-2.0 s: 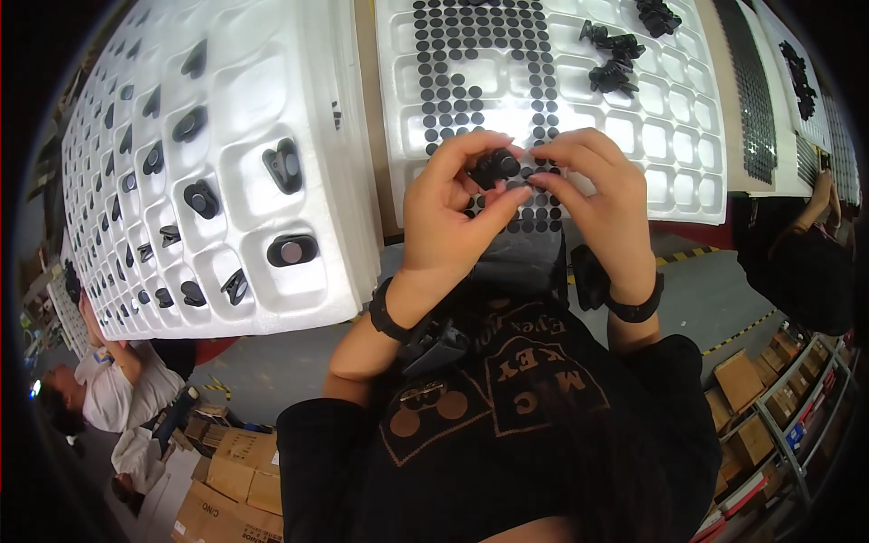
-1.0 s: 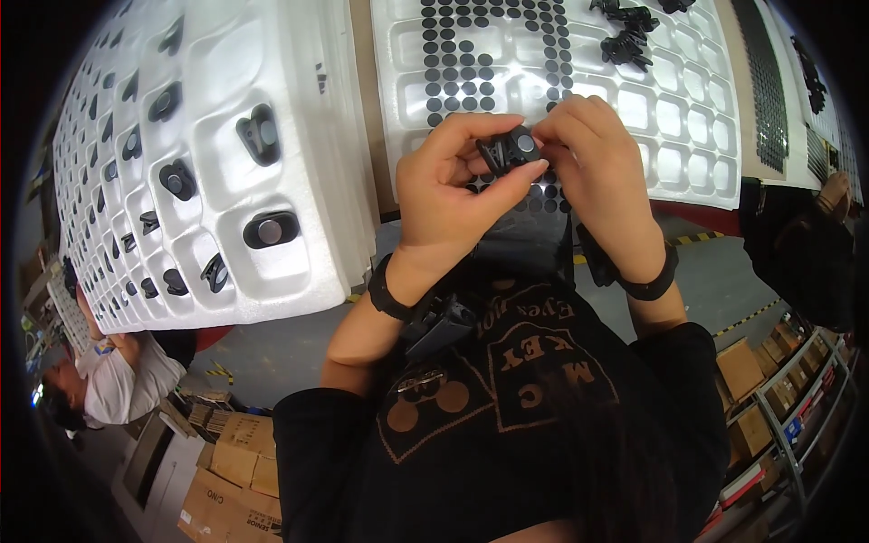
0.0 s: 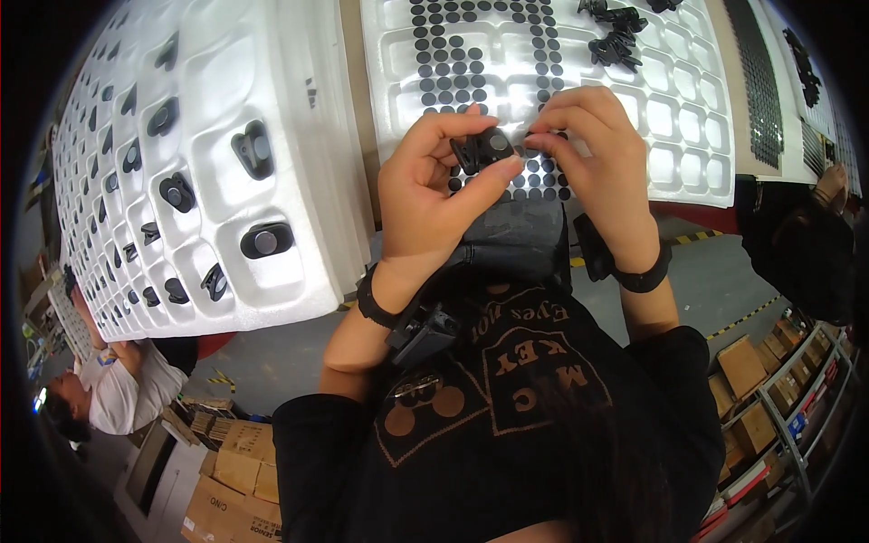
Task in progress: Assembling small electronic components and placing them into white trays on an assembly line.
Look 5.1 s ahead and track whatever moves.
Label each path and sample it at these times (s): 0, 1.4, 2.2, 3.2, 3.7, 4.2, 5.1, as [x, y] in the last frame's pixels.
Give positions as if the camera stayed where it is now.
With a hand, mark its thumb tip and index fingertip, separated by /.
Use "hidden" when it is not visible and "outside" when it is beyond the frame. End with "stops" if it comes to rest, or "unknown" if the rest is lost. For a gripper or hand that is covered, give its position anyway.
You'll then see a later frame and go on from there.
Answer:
small bunch of black plastic clips: [483, 148] [490, 166] [464, 121] [437, 145] [433, 148] [437, 147] [449, 131]
left hand: [512, 170]/[494, 124] [494, 176]/[495, 135] [470, 126]/[478, 97] [418, 139]/[437, 117] [419, 147]/[434, 122] [424, 145]/[438, 120] [448, 142]/[456, 101]
right hand: [542, 140]/[546, 126] [522, 165]/[522, 153] [530, 155]/[521, 127] [462, 146]/[463, 135] [461, 146]/[459, 139] [458, 149]/[455, 125] [505, 161]/[500, 145]

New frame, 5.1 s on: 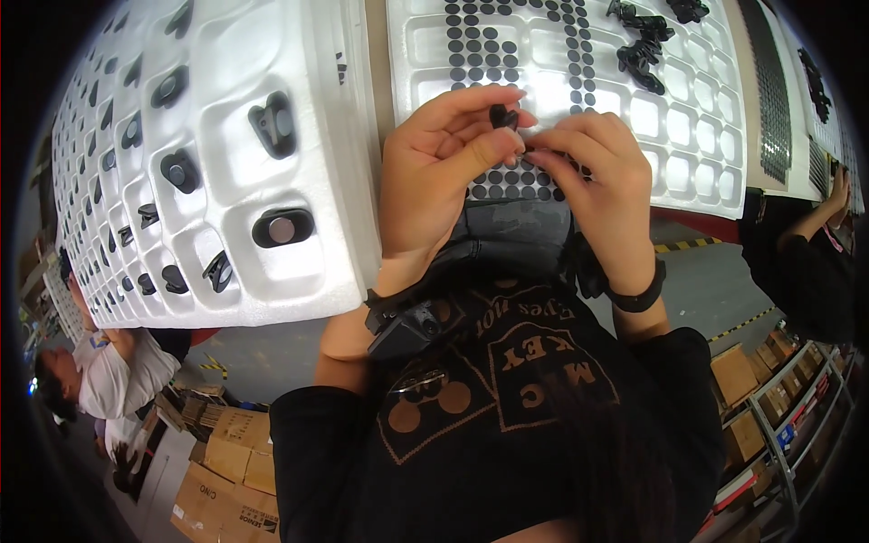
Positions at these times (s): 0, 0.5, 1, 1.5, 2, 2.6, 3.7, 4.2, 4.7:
small bunch of black plastic clips: [504, 118] [500, 135] [497, 141] [525, 124] hidden hidden hidden hidden hidden
left hand: [503, 129]/[511, 88] [493, 139]/[495, 101] [479, 143]/[491, 123] [502, 113]/[529, 81] unknown
right hand: [548, 156]/[547, 139] [557, 148]/[564, 134] [518, 140]/[521, 133] [597, 101]/[597, 48] [772, 339]/[792, 309] outside outside outside outside

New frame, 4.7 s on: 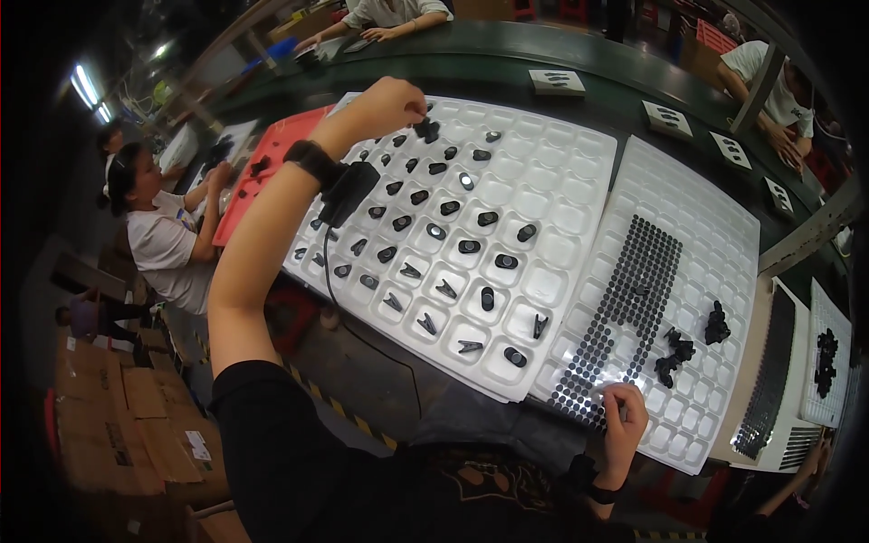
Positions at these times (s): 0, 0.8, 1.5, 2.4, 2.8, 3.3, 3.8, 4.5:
handful of black plastic clips: [426, 129] [445, 149] [429, 120] [612, 357] [607, 339] [600, 344] [610, 354] [629, 351]
left hand: [420, 119]/[422, 114] [435, 129]/[435, 125] [414, 104]/[424, 94] [616, 335]/[626, 345] [610, 321]/[619, 331] [606, 329]/[614, 337] [608, 348]/[617, 350] [629, 351]/[635, 351]

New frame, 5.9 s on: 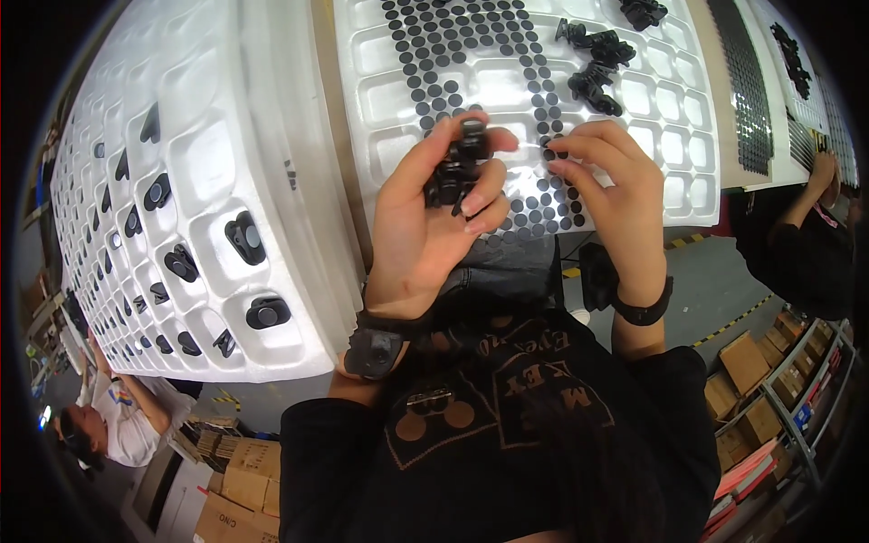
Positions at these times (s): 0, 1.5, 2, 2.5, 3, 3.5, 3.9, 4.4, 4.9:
handful of black plastic clips: [459, 166] [494, 201] [504, 199] [501, 185] [511, 194] [512, 197] [509, 206] [500, 211] [502, 206]
left hand: [443, 126]/[478, 117] [503, 192]/[519, 183] [509, 188]/[528, 176] [529, 194]/[531, 163] [542, 214]/[539, 166] [547, 221]/[545, 173] [548, 229]/[539, 182] [541, 235]/[530, 188] [541, 230]/[529, 169]
right hand: [564, 163]/[562, 141] [528, 203]/[530, 192] [532, 218]/[534, 170] [562, 180]/[562, 162] [562, 172]/[566, 165] [577, 175]/[576, 165] [564, 205]/[570, 200] [548, 216]/[554, 210] [544, 214]/[538, 183]

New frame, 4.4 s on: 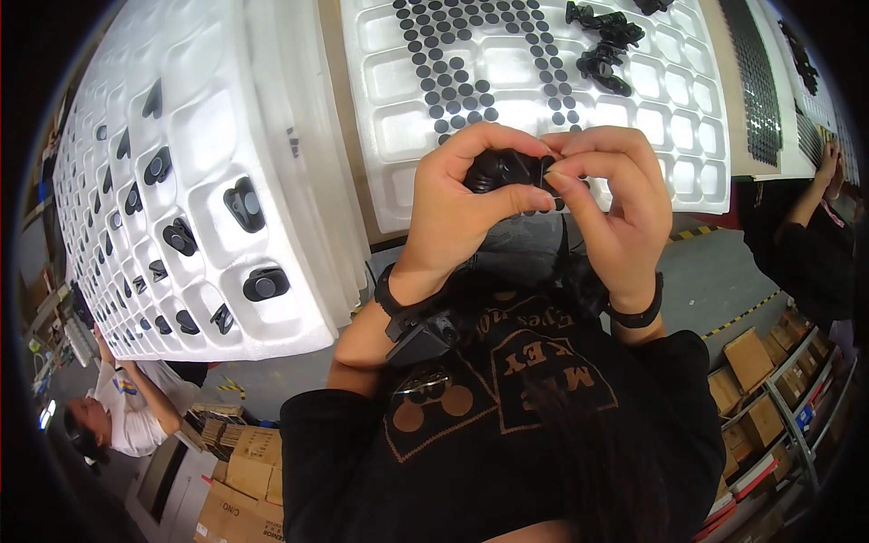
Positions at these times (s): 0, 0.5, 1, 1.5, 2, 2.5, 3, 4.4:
left hand: [551, 197]/[539, 148] [551, 186]/[536, 127] [512, 123]/[553, 135] [480, 108]/[538, 126] [486, 115]/[529, 137] [490, 120]/[527, 143] [501, 127]/[529, 151] [496, 150]/[524, 127]
right hand: [558, 177]/[563, 169] [553, 174]/[546, 138] [625, 130]/[634, 100] [584, 164]/[584, 154] [543, 151]/[540, 139] [539, 148]/[540, 138] [542, 157]/[542, 150] [578, 164]/[582, 137]

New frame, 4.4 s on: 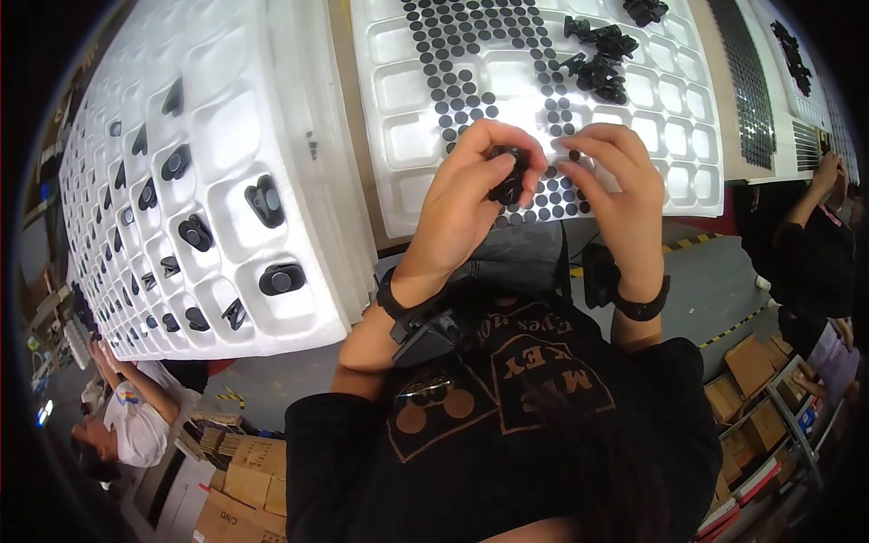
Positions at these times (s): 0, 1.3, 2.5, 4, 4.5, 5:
handful of black plastic clips: [508, 174] [545, 185] [540, 178] [520, 194] [524, 183] outside
black plastic clip: hidden [569, 187] [588, 162] hidden hidden hidden
left hand: [505, 152]/[529, 132] [559, 208]/[563, 161] [560, 199]/[566, 157] [547, 219]/[540, 167] [559, 208]/[560, 159] outside/[652, 536]
right hand: [577, 166]/[580, 142] [592, 186]/[591, 184] [594, 178]/[584, 172] [548, 195]/[559, 188] [594, 166]/[599, 163] unknown

